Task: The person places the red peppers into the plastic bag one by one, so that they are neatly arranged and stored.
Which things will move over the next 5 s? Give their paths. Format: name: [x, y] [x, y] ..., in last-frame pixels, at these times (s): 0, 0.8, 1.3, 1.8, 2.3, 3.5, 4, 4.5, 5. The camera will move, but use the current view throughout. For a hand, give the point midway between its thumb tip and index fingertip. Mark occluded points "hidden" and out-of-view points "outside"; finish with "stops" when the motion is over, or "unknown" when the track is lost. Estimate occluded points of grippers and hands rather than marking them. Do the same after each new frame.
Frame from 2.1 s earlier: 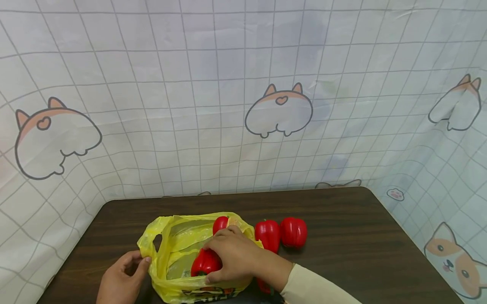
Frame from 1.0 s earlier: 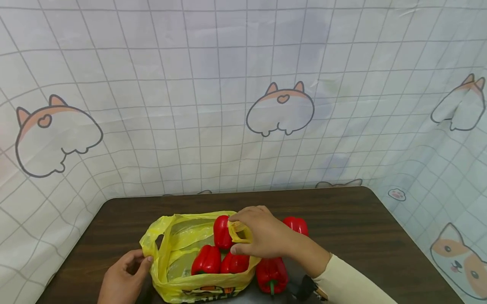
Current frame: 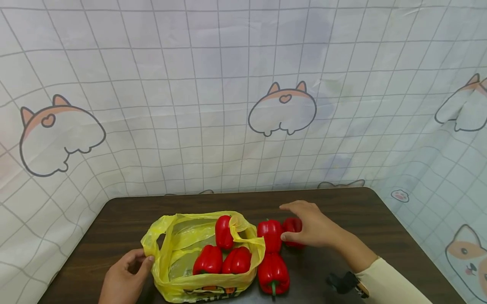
red bell pepper: [294, 232] [294, 232] [295, 232] [297, 231] [294, 218] [257, 204] [241, 206] [229, 207] [219, 211]
right hand: [278, 220] [292, 227] [292, 228] [295, 228] [292, 216] [257, 203] [241, 204] [229, 206] [218, 209]

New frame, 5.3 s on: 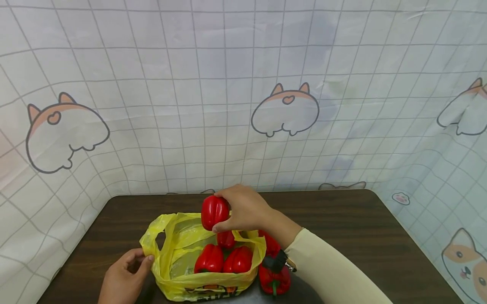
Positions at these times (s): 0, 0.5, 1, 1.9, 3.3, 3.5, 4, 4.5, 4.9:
red bell pepper: [215, 213] [209, 217] [205, 220] [213, 226] [217, 230] stops
right hand: [215, 210] [208, 214] [205, 217] [212, 222] [225, 218] [227, 216] [243, 216] [259, 225] [270, 238]

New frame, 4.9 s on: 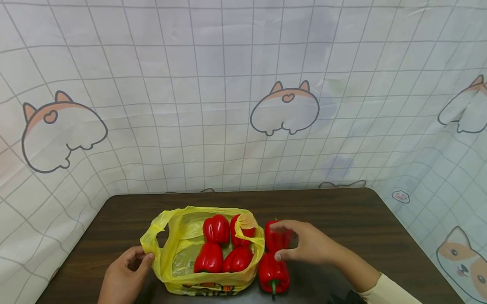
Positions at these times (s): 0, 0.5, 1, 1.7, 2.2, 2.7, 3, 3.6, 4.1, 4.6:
red bell pepper: [274, 274] [274, 274] [273, 272] [272, 277] [274, 280] [280, 274] [280, 256] [256, 238] [231, 237] [212, 240]
right hand: [270, 238] [276, 254] [275, 260] [274, 265] [274, 269] [279, 264] [281, 249] [260, 235] [236, 232] [218, 235]

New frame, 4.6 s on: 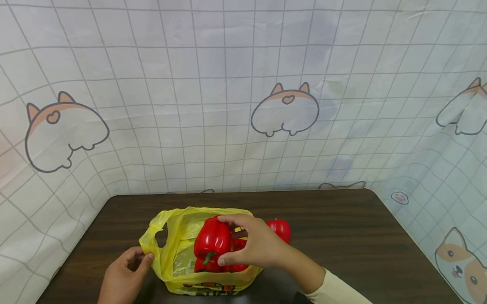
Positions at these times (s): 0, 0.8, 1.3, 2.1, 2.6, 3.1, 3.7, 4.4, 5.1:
red bell pepper: [213, 239] [192, 246] [183, 249] [178, 262] [182, 255] stops
right hand: [219, 235] [196, 241] [187, 244] [183, 249] [187, 245] [202, 233] [235, 224] [264, 221] [277, 226]

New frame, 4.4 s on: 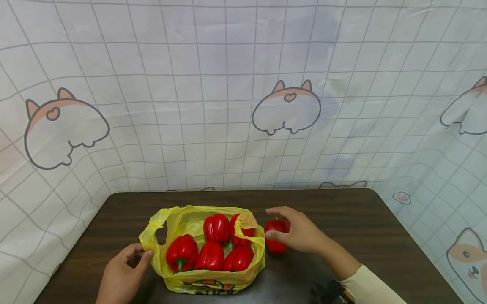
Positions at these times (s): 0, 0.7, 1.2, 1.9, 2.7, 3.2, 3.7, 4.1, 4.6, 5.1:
red bell pepper: [276, 236] [276, 236] [278, 235] [278, 234] [272, 210] [254, 205] [234, 205] [221, 209] [208, 212] [199, 215]
right hand: [265, 220] [277, 225] [278, 231] [278, 229] [273, 207] [257, 202] [238, 201] [225, 204] [212, 207] [202, 209]

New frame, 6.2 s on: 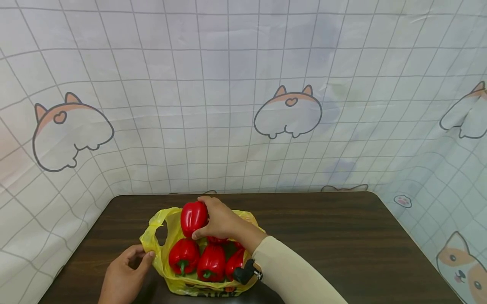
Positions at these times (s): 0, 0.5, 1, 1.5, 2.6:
right hand: [197, 214] [195, 214] [196, 213] [200, 213] [194, 242]

